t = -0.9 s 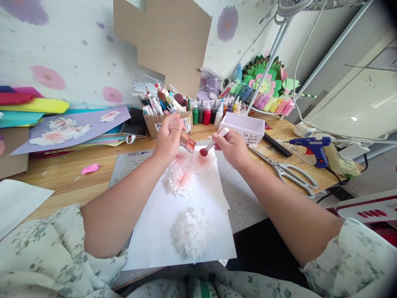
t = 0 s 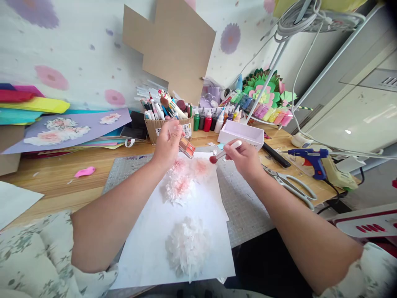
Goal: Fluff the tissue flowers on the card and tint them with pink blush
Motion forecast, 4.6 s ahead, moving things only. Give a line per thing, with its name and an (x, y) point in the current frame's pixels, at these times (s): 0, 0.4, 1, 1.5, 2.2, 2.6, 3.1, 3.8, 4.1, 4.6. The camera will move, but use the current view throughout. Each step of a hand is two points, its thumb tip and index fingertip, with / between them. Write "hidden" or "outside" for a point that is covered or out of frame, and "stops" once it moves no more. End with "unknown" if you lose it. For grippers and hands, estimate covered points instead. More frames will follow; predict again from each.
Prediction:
small clear blush palette: (186, 147) (186, 150) (189, 153) (188, 153) (193, 159) (196, 160) (194, 157) (196, 159) (197, 156) (191, 151)
white-handled makeup brush: (225, 151) (217, 160) (222, 155) (217, 155) (208, 153) (210, 152) (209, 151) (211, 151) (212, 147) (211, 150)
left hand: (180, 126)/(181, 125) (182, 127)/(182, 127) (187, 131)/(187, 129) (185, 129)/(185, 129) (198, 141)/(193, 131) (202, 146)/(196, 132) (201, 143)/(193, 130) (203, 146)/(196, 129) (203, 146)/(196, 127) (199, 143)/(188, 122)
right hand: (220, 149)/(222, 155) (213, 159)/(216, 165) (217, 154)/(220, 160) (216, 148)/(219, 154) (208, 149)/(211, 155) (207, 151)/(208, 154) (207, 148)/(207, 152) (206, 147)/(208, 153) (205, 146)/(207, 152) (207, 146)/(212, 152)

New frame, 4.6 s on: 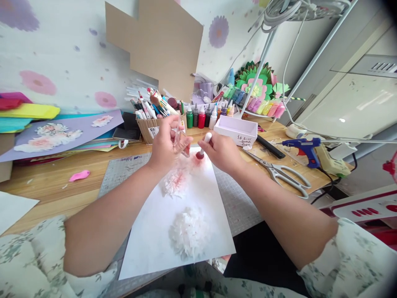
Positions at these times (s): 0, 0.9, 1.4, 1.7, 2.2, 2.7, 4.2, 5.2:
small clear blush palette: (184, 147) (180, 147) (173, 150) (146, 182) (153, 189) (145, 178) (150, 186) (153, 185)
white-handled makeup brush: (204, 146) (207, 154) (215, 148) (218, 156) (181, 180) (175, 176) (170, 167) (170, 164)
left hand: (190, 139)/(179, 119) (179, 129)/(170, 122) (166, 128)/(168, 122) (128, 149)/(150, 147) (136, 177)/(151, 152) (118, 156)/(137, 149) (139, 168)/(147, 150) (140, 169)/(147, 150)
right hand: (200, 141)/(205, 148) (203, 144)/(210, 151) (213, 141)/(218, 149) (220, 151)/(219, 154) (177, 178)/(180, 181) (174, 169)/(179, 174) (161, 163)/(171, 171) (161, 160)/(175, 169)

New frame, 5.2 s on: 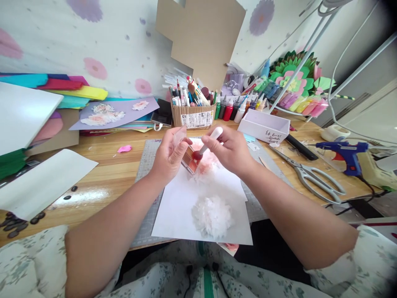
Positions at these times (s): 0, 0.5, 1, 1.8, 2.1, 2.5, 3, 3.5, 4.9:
small clear blush palette: (190, 161) (190, 160) (195, 164) (187, 161) (184, 159) (178, 153) (184, 162) (177, 158) (214, 190)
white-handled makeup brush: (207, 144) (208, 147) (218, 154) (202, 149) (204, 154) (208, 154) (287, 146) (234, 199) (239, 196)
white card with tissue flowers: (203, 190) (203, 190) (203, 190) (203, 190) (203, 190) (203, 190) (203, 190) (202, 177) (215, 180)
left hand: (184, 144)/(186, 131) (184, 145)/(186, 131) (192, 150)/(190, 133) (185, 143)/(181, 130) (178, 139)/(176, 128) (171, 133)/(171, 128) (171, 135)/(181, 132) (161, 124)/(176, 131) (209, 168)/(222, 155)
right hand: (201, 139)/(210, 150) (202, 141)/(212, 151) (214, 152)/(220, 160) (198, 145)/(205, 154) (199, 146)/(206, 155) (207, 146)/(212, 153) (290, 146)/(280, 145) (235, 222)/(232, 218) (233, 200)/(231, 199)

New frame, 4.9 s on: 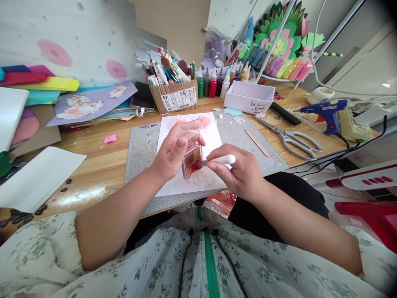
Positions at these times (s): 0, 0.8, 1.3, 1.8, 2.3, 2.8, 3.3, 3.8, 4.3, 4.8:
small clear blush palette: (192, 161) (195, 163) (196, 163) (197, 163) (197, 163) (187, 155) (184, 158) (183, 164) (182, 160) (177, 153)
white-handled makeup brush: (214, 161) (220, 160) (221, 161) (214, 162) (223, 161) (216, 163) (207, 153) (199, 155) (198, 157) (198, 159)
left hand: (181, 139)/(199, 129) (185, 142)/(202, 128) (191, 145)/(205, 131) (193, 145)/(206, 130) (193, 145)/(205, 129) (173, 127)/(188, 122) (171, 125)/(187, 123) (184, 134)/(195, 127) (179, 129)/(189, 123) (165, 119)/(179, 121)
right hand: (208, 165)/(209, 166) (210, 163)/(211, 164) (213, 161)/(213, 165) (210, 166)/(212, 167) (212, 161)/(215, 167) (216, 160)/(216, 164) (201, 153)/(205, 162) (194, 152)/(202, 162) (195, 150)/(201, 160) (196, 152)/(201, 158)

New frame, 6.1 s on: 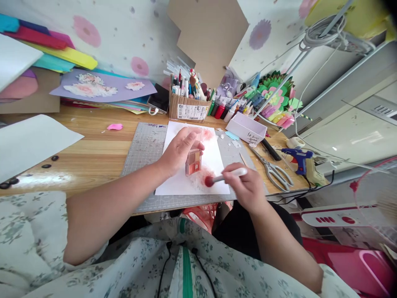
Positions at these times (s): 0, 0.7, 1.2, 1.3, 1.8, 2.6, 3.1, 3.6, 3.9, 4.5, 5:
small clear blush palette: (194, 161) (211, 172) (209, 171) (210, 172) (196, 158) (188, 154) (178, 155) (168, 162) (170, 161) (175, 145) (173, 182)
white-handled makeup brush: (225, 176) (227, 167) (224, 171) (227, 168) (231, 174) (224, 167) (218, 156) (234, 163) (223, 164) (230, 151) (205, 163)
left hand: (197, 132)/(201, 135) (218, 160)/(218, 144) (215, 161)/(219, 144) (216, 161)/(220, 144) (197, 135)/(202, 130) (180, 122)/(186, 129) (171, 121)/(180, 132) (168, 122)/(179, 133) (169, 121)/(179, 132) (164, 109)/(176, 119) (150, 154)/(166, 150)
right hand: (227, 173)/(225, 176) (227, 165)/(225, 172) (230, 168)/(227, 173) (230, 168)/(226, 173) (235, 171)/(232, 177) (222, 161)/(223, 167) (218, 149)/(220, 154) (231, 159)/(230, 157) (226, 154)/(226, 155) (232, 147)/(233, 151) (198, 203)/(204, 182)

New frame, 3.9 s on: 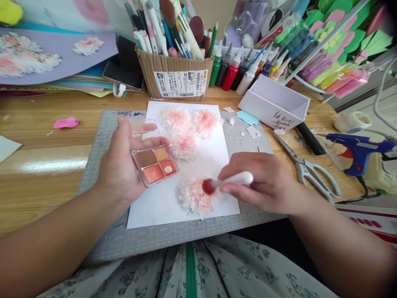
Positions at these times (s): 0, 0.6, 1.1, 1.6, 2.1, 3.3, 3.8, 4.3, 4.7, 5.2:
small clear blush palette: (155, 165) (150, 151) (147, 217) (147, 297) outside hidden (43, 123) stops
white-handled makeup brush: (227, 182) (240, 161) (192, 191) (198, 183) (171, 213) (242, 116) (242, 116) (242, 116) hidden hidden
white card with tissue flowers: (185, 161) (185, 161) (185, 161) (185, 161) (185, 161) (185, 161) (193, 161) (191, 176) (214, 204) (223, 255)
left hand: (123, 114)/(155, 128) (77, 95)/(132, 110) (35, 229)/(118, 177) unknown
right hand: (231, 181)/(230, 182) (244, 175)/(246, 179) (171, 290)/(180, 254) (176, 265)/(176, 252) outside/(155, 297) (231, 128)/(226, 130) (217, 133)/(218, 133) unknown

